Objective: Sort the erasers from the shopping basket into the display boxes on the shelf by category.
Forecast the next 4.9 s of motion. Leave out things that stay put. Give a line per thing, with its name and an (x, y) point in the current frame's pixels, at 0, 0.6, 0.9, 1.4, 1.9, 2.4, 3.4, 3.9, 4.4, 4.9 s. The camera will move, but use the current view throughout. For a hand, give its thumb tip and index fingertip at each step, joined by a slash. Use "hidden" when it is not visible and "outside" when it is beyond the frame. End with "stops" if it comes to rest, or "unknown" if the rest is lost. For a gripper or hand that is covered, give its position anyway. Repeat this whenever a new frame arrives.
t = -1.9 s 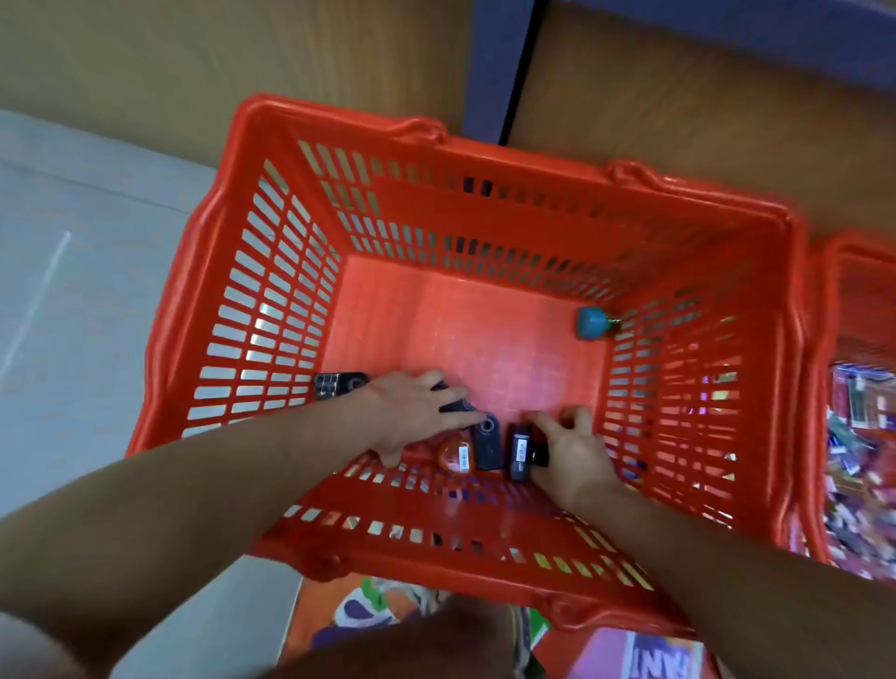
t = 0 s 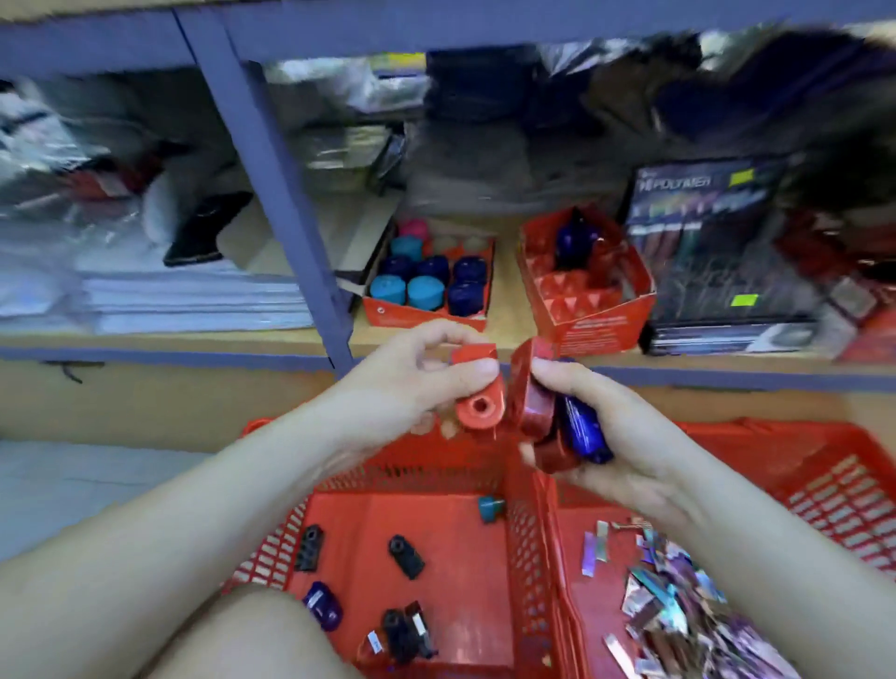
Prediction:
red rectangular eraser: (477, 388) (818, 274) outside (867, 183) hidden hidden hidden (811, 214) stops
red rectangular eraser: (532, 388) (847, 320) outside outside outside outside (880, 227) (838, 213) stops
red rectangular eraser: (556, 451) outside outside outside outside outside outside outside outside outside
blue oval eraser: (584, 428) outside outside outside outside outside outside outside outside outside
left hand: (499, 368)/(490, 351) (799, 294)/(815, 237) outside (881, 201)/(862, 175) (870, 201)/(818, 223) outside outside/(888, 223) outside outside outside
right hand: (527, 377)/(513, 384) outside/(872, 299) outside outside outside outside outside outside outside outside

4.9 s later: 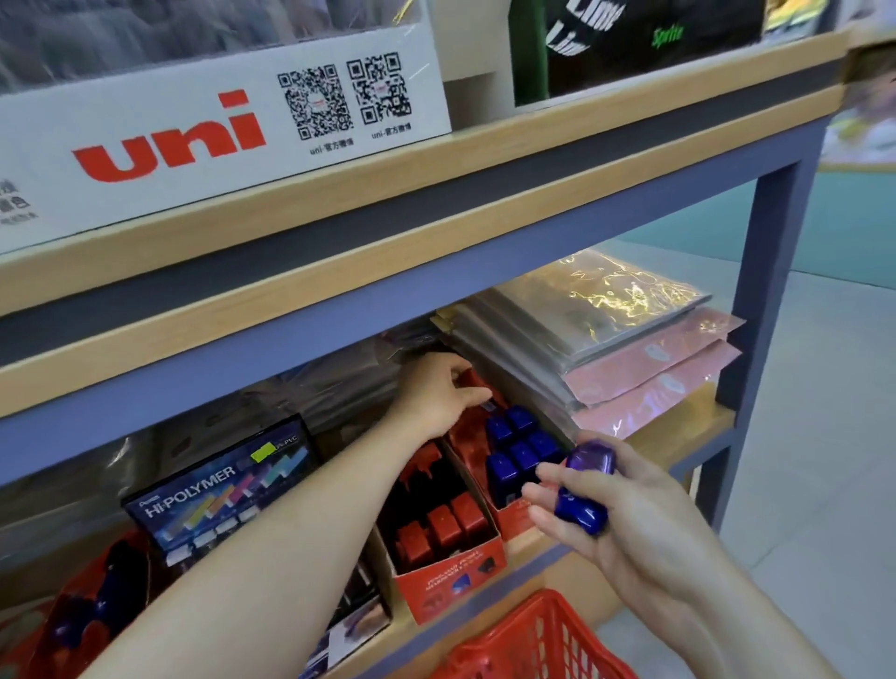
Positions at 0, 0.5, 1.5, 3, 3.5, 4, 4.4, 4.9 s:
red rectangular eraser: (473, 382) (499, 400) (485, 406) stops
blue oval eraser: (585, 487) (567, 477) outside (78, 627) stops
left hand: (491, 393)/(481, 379) (499, 384)/(500, 392) outside/(65, 647) outside outside outside outside outside
right hand: (548, 473)/(556, 438) (554, 449)/(541, 424) (251, 665)/outside outside outside outside outside outside

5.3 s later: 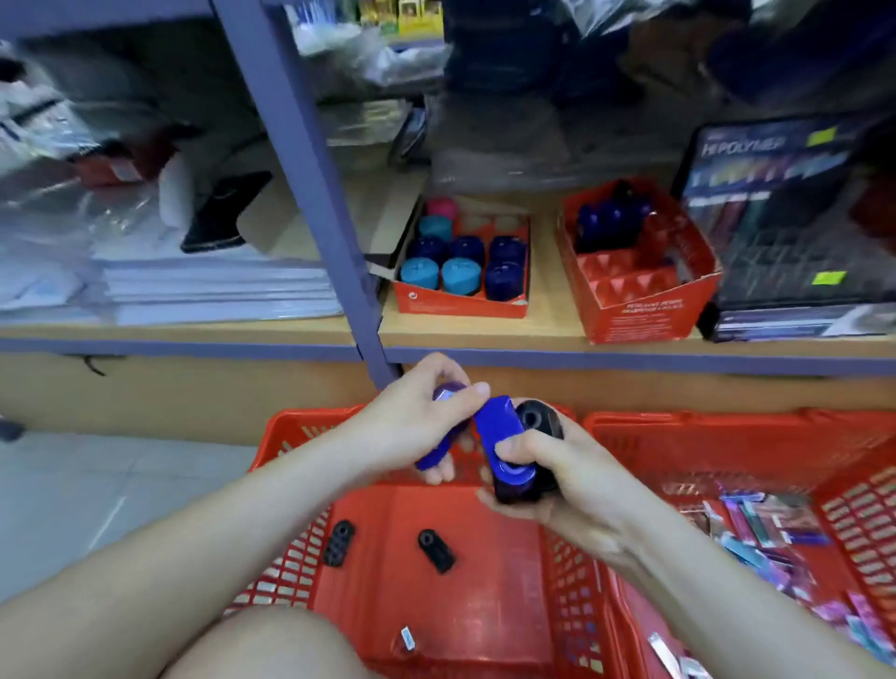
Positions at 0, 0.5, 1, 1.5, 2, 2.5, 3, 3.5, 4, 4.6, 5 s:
blue oval eraser: (441, 427) (714, 345) (747, 294) (656, 245) (678, 259) stops
blue rectangular eraser: (504, 441) (859, 384) outside outside (854, 308) outside outside outside outside outside outside
black eraser with barcode: (515, 486) (710, 419) outside outside (857, 282) outside outside outside outside outside outside
black rectangular eraser: (539, 431) outside outside outside outside outside outside outside outside outside outside
left hand: (491, 381)/(473, 390) (781, 380)/(776, 322) (749, 327)/(788, 255) (688, 262)/(673, 213) (707, 254)/(701, 241) outside/(849, 218) outside outside outside outside outside
right hand: (495, 457)/(478, 418) (788, 370)/(723, 327) outside/(842, 277) (844, 318)/(809, 254) (824, 292)/(768, 272) (881, 260)/(790, 270) outside outside outside outside outside

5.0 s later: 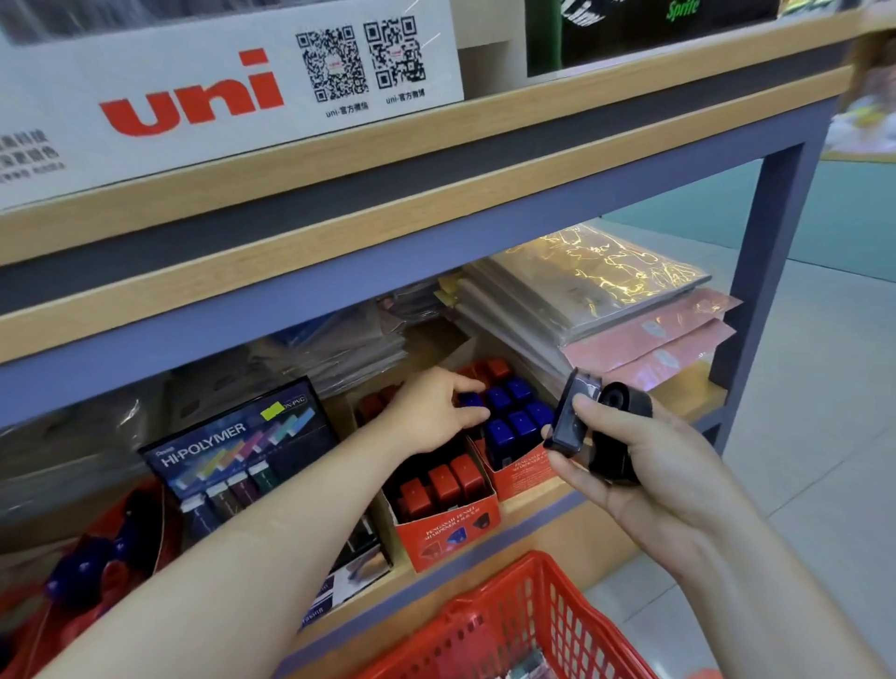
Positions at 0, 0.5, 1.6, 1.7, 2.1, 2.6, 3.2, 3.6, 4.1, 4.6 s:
black eraser with barcode: (573, 413) (537, 414) (394, 408) (397, 411) hidden hidden hidden hidden hidden hidden
black rectangular eraser: (620, 427) (604, 438) (523, 423) (522, 426) (504, 431) (460, 423) (423, 410) hidden hidden hidden
left hand: (486, 407)/(484, 379) (487, 368)/(500, 381) (411, 420)/(406, 398) (415, 427)/(407, 406) (436, 403)/(437, 408) (445, 434)/(443, 410) (439, 417)/(427, 391) (417, 400)/(425, 398) outside outside
right hand: (565, 405)/(568, 385) (549, 418)/(553, 396) (513, 408)/(510, 401) (510, 412)/(507, 408) (499, 423)/(495, 405) (462, 439)/(446, 419) (467, 487)/(459, 435) (473, 484)/(458, 437) outside outside

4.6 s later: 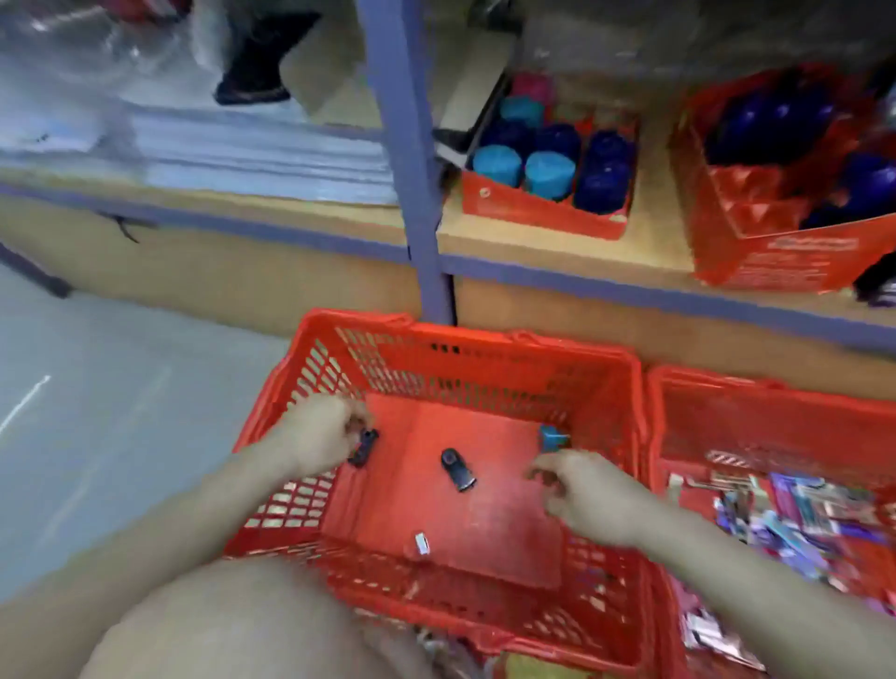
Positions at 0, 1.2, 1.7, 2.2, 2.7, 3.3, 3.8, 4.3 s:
black rectangular eraser: (363, 447) hidden (447, 443) (676, 279) outside outside outside outside
black rectangular eraser: (458, 469) hidden (511, 440) (762, 373) outside outside outside outside
orange eraser with pink cap: (419, 543) hidden (479, 436) (725, 311) outside outside outside outside
green eraser with teal cap: (553, 440) (554, 433) (501, 418) (772, 402) outside outside outside outside
left hand: (348, 435)/(369, 433) (453, 566)/(466, 530) (482, 412)/(488, 413) (760, 258)/(727, 266) outside outside outside outside
right hand: (545, 498)/(519, 476) (529, 465)/(533, 438) (506, 424)/(497, 405) (744, 301)/(706, 281) outside unknown

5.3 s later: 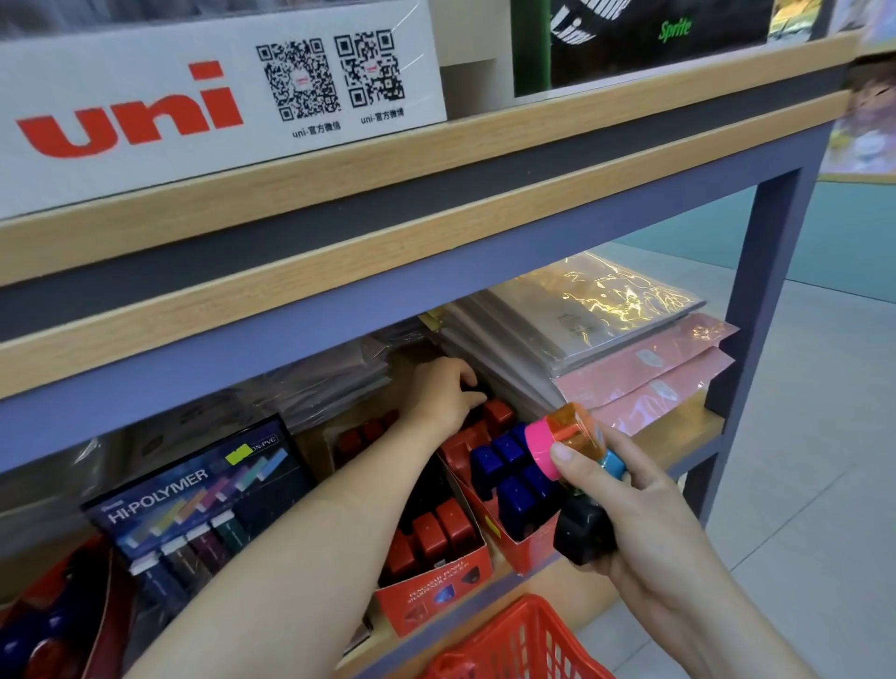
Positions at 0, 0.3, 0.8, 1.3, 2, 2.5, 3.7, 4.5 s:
black rectangular eraser: (584, 531) (567, 512) (501, 474) (431, 390) (456, 399) (462, 403) (289, 502) hidden
orange eraser with pink cap: (563, 440) (568, 430) (605, 428) (586, 435) (561, 467) (538, 476) outside outside
green eraser with teal cap: (610, 468) (612, 464) (593, 484) (612, 500) (593, 525) (574, 530) outside outside
left hand: (481, 390)/(471, 381) (513, 405)/(518, 442) (477, 487)/(484, 442) (448, 397)/(436, 368) (459, 403)/(454, 387) (440, 406)/(458, 376) outside outside
right hand: (553, 456)/(551, 421) (553, 443)/(556, 413) (617, 408)/(573, 413) (591, 427)/(568, 440) (552, 451)/(553, 467) (529, 469)/(538, 459) outside outside

